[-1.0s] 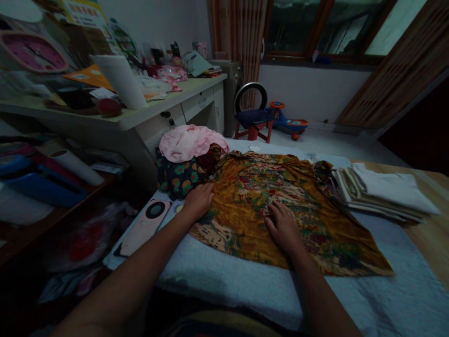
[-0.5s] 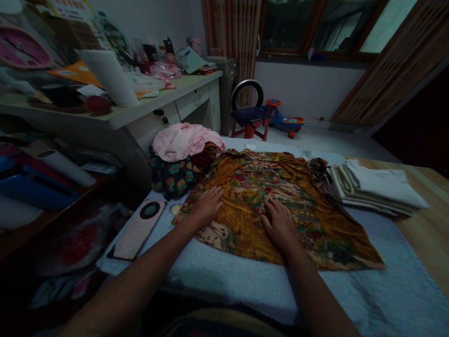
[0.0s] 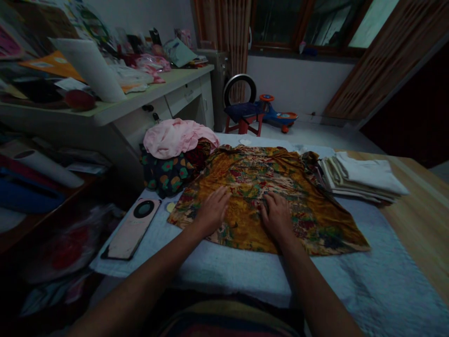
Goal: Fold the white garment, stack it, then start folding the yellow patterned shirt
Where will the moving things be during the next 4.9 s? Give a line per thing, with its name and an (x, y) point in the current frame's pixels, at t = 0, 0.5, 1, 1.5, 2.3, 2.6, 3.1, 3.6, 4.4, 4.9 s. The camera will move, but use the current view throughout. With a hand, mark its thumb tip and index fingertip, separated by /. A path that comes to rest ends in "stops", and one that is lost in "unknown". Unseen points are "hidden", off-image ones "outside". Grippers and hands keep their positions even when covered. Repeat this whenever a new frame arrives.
left hand: (225, 206)/(230, 194) (230, 215)/(237, 206) (243, 218)/(248, 207) (248, 217)/(252, 203) (245, 199)/(245, 185) (236, 193)/(235, 181) (241, 194)/(243, 184) (236, 192)/(240, 185) (227, 194)/(226, 182) (210, 198)/(209, 187)
right hand: (262, 205)/(262, 197) (266, 215)/(263, 205) (269, 216)/(265, 206) (257, 199)/(251, 192) (266, 185)/(268, 176) (272, 187)/(273, 180) (274, 197)/(274, 189) (287, 206)/(290, 194) (310, 210)/(314, 201) (329, 212)/(332, 201)

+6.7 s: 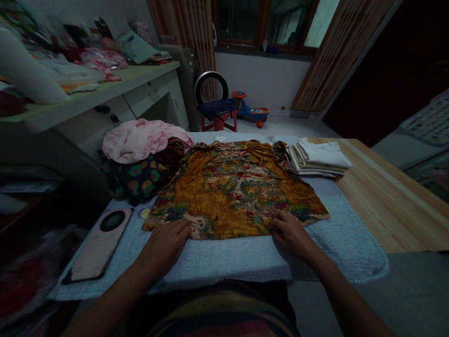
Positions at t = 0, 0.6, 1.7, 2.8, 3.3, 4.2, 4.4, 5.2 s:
yellow patterned shirt: (234, 187) (234, 188) (234, 183) (234, 180) (234, 176) (233, 172) stops
left hand: (181, 237)/(190, 235) (180, 237)/(190, 232) (184, 228)/(191, 223) (182, 214)/(185, 216) (191, 185)/(190, 187) (190, 178)/(191, 177) (190, 179)/(191, 179) (214, 200)/(216, 200)
right hand: (276, 230)/(272, 231) (276, 230)/(273, 233) (274, 220)/(267, 219) (277, 211)/(271, 211) (269, 187)/(266, 190) (267, 178)/(266, 179) (266, 178)/(265, 179) (249, 198)/(247, 198)

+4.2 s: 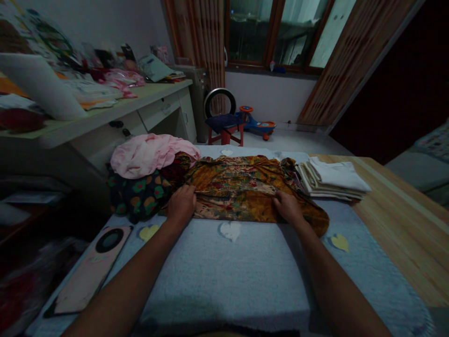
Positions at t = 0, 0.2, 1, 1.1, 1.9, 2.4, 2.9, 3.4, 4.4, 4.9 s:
left hand: (194, 195)/(195, 193) (194, 195)/(195, 195) (218, 220)/(220, 220) (218, 219)/(219, 220) (217, 217)/(222, 215) (242, 219)/(246, 216) (240, 219)/(246, 216) (240, 219)/(244, 217) (194, 217)/(199, 215) (188, 217)/(190, 217)
right hand: (275, 199)/(274, 199) (275, 198)/(273, 199) (256, 220)/(253, 219) (255, 219)/(253, 219) (290, 225)/(281, 218) (318, 217)/(311, 215) (324, 221)/(312, 218) (315, 202)/(315, 202) (290, 218)/(285, 216) (290, 218)/(286, 216)

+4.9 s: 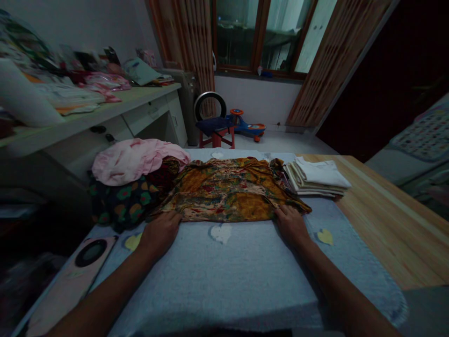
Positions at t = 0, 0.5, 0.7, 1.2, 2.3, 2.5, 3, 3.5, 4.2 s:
yellow patterned shirt: (228, 190) (229, 190) (229, 190) (226, 202) (223, 223) (222, 224) (220, 222) stops
left hand: (177, 222)/(180, 222) (176, 218)/(183, 211) (172, 220)/(180, 214) (158, 243)/(169, 233) (139, 277)/(160, 258) (187, 256)/(199, 249) (263, 256)/(273, 242) (273, 247)/(278, 238) (279, 237)/(279, 237)
right hand: (279, 216)/(276, 215) (279, 212)/(274, 210) (280, 214)/(274, 213) (287, 233)/(279, 229) (300, 263)/(293, 262) (304, 235)/(304, 237) (311, 225)/(311, 226) (321, 231)/(321, 234) (320, 237)/(316, 240)

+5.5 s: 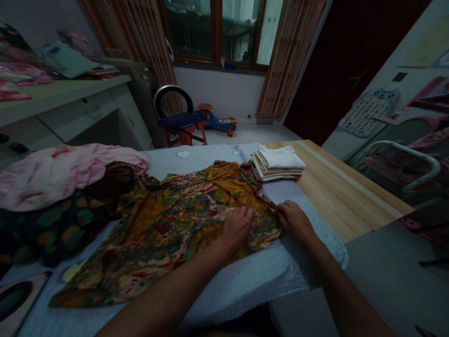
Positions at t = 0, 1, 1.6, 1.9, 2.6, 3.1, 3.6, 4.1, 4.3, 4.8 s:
left hand: (248, 218)/(249, 217) (266, 257)/(268, 231) (257, 247)/(261, 229) (245, 246)/(247, 226) (259, 261)/(260, 235) (278, 260)/(276, 233) (280, 238)/(277, 221) (270, 218)/(278, 209) (275, 213)/(280, 213) (281, 210)/(280, 210)
right hand: (279, 214)/(275, 213) (282, 210)/(281, 207) (275, 208)/(278, 210) (276, 213)/(278, 212) (277, 215)/(283, 212) (273, 208)/(281, 212) (282, 205)/(283, 208) (287, 223)/(286, 224) (286, 222)/(285, 225) (296, 229)/(292, 236)

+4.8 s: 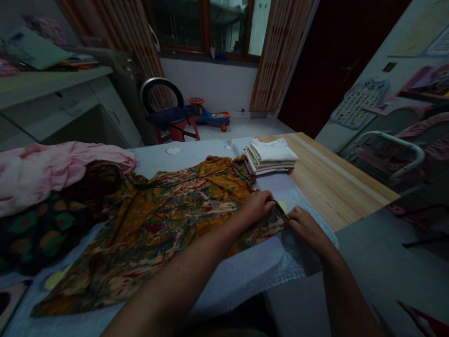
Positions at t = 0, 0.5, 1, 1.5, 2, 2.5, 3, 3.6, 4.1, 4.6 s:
yellow patterned shirt: (179, 222) (179, 222) (178, 222) (178, 222) (179, 221) (180, 221) (181, 222) (184, 221) (185, 219) (188, 218)
left hand: (274, 203)/(273, 204) (269, 204)/(270, 204) (269, 203)/(277, 199) (273, 203)/(276, 199) (261, 236)/(261, 222) (279, 254)/(275, 226) (239, 243)/(244, 225) (223, 255)/(225, 226) (183, 256)/(185, 231) (93, 287)/(97, 258)
right hand: (289, 220)/(285, 228) (284, 214)/(287, 226) (285, 220)/(289, 221) (286, 222)/(288, 218) (280, 220)/(284, 215) (275, 205)/(277, 208) (266, 216)/(261, 214) (244, 232)/(246, 212) (252, 225)/(254, 208) (191, 248)/(181, 243)

